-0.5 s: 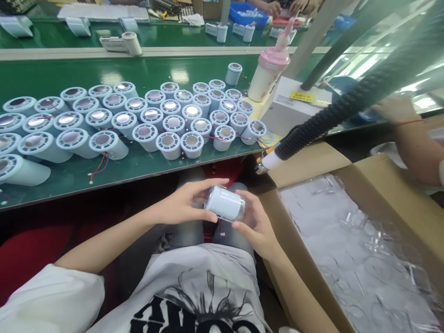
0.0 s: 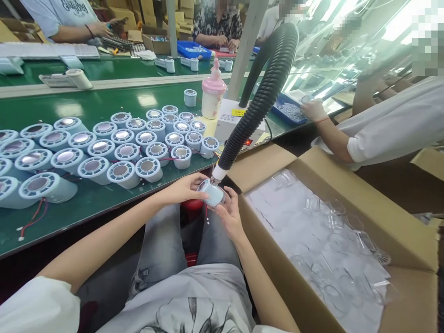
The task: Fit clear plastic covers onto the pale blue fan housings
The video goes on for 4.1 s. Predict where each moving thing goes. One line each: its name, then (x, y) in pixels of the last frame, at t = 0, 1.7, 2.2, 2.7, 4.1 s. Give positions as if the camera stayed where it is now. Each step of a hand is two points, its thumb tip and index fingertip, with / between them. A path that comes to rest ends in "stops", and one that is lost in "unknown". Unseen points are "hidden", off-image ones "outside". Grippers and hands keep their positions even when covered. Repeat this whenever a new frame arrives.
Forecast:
pale blue fan housing: (211, 192) (135, 103) (108, 110) stops
clear plastic cover: (215, 195) (137, 106) (112, 114) stops
pale blue fan housing: hidden hidden (20, 224) (15, 257) (172, 229)
clear plastic cover: hidden hidden hidden (197, 239) (180, 231)
left hand: (211, 197)/(212, 183) (154, 97)/(146, 100) (32, 226)/(22, 208) outside/(38, 232) (171, 245)/(180, 209)

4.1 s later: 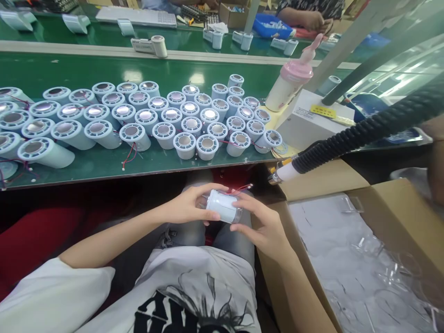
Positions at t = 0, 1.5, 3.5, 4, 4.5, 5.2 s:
pale blue fan housing: (221, 205) (224, 215) (224, 55) (224, 66) stops
clear plastic cover: (228, 210) (232, 217) hidden (224, 70) stops
pale blue fan housing: hidden (226, 85) (226, 85) (224, 50) (177, 140) (214, 199)
clear plastic cover: hidden hidden hidden hidden (332, 226) (223, 205)
left hand: (221, 220)/(230, 190) (213, 235)/(235, 196) (233, 64)/(229, 60) (241, 30)/(234, 41) (190, 108)/(193, 126) (223, 208)/(224, 191)
right hand: (231, 225)/(232, 205) (240, 195)/(229, 210) unknown

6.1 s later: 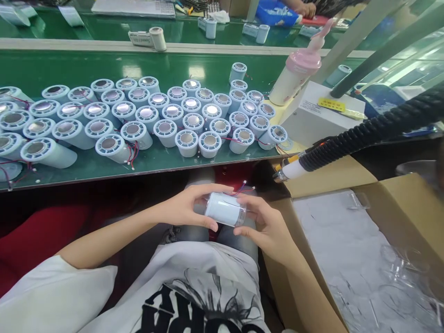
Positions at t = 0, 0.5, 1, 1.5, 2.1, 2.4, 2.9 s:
pale blue fan housing: (223, 208) (236, 197) (259, 183) (239, 209) (236, 217) (233, 219) (233, 221)
clear plastic cover: (231, 211) (242, 202) (261, 188) (246, 213) (242, 219) (240, 221) (240, 223)
left hand: (217, 231)/(234, 190) (228, 215)/(241, 178) (263, 190)/(264, 172) (233, 232)/(255, 195) (224, 240)/(250, 200) (220, 241)/(249, 202) (219, 243)/(246, 206)
right hand: (233, 228)/(236, 202) (248, 213)/(250, 195) (271, 196)/(269, 185) (248, 233)/(257, 206) (257, 222)/(250, 209) (257, 212)/(245, 215) (251, 199)/(230, 229)

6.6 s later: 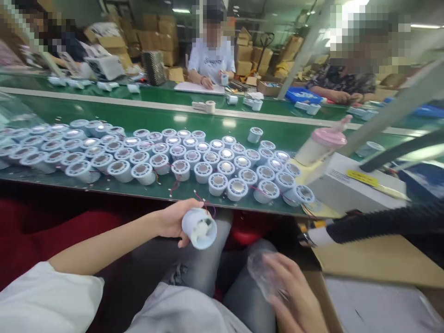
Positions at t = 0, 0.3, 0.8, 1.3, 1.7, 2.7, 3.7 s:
pale blue fan housing: (199, 228) (225, 266) (227, 264) (245, 252) (249, 252) (251, 266) (251, 260)
clear plastic cover: (265, 275) (261, 257) (264, 262) (261, 262) (262, 261) (267, 269) (264, 262)
left hand: (205, 199)/(206, 226) (251, 241)/(235, 271) (247, 260)/(242, 268) (243, 279)/(256, 244) (249, 267)/(258, 241) (238, 288)/(265, 250) (244, 278)/(260, 245)
right hand: (264, 287)/(256, 258) (254, 266)/(239, 243) (260, 272)/(247, 251) (263, 257)/(264, 275) (256, 280)/(258, 258) (269, 278)/(266, 260) (270, 282)/(259, 252)

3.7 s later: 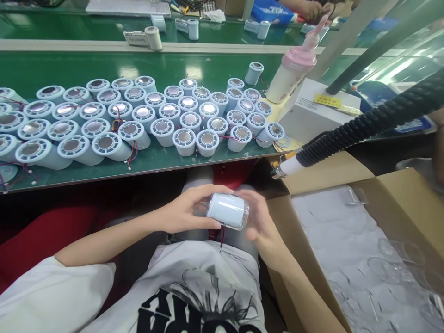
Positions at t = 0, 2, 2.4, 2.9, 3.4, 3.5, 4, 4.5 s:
pale blue fan housing: (227, 210) (237, 66) stops
clear plastic cover: (234, 212) (181, 11) stops
pale blue fan housing: (134, 134) (134, 134) (134, 134) (139, 141) (145, 150) (172, 172) (212, 210) (226, 206)
clear plastic cover: hidden hidden hidden hidden (263, 222) (241, 222) (236, 203) (234, 210)
left hand: (221, 228)/(233, 194) (110, 166)/(111, 132) (130, 152)/(115, 135) unknown

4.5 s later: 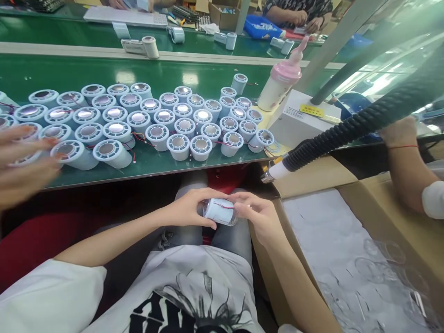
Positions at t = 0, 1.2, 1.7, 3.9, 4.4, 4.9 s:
pale blue fan housing: (219, 210) (220, 216) (219, 217) hidden (204, 78) (204, 78)
clear plastic cover: (226, 214) (228, 218) (227, 219) hidden (204, 82) (204, 82)
pale blue fan housing: (112, 154) (112, 154) (112, 154) hidden (81, 157) (104, 191)
left hand: (218, 229)/(229, 198) (212, 236)/(229, 197) (210, 236)/(228, 198) unknown
right hand: (235, 203)/(239, 215) (232, 226)/(232, 205) (235, 208)/(230, 212) unknown

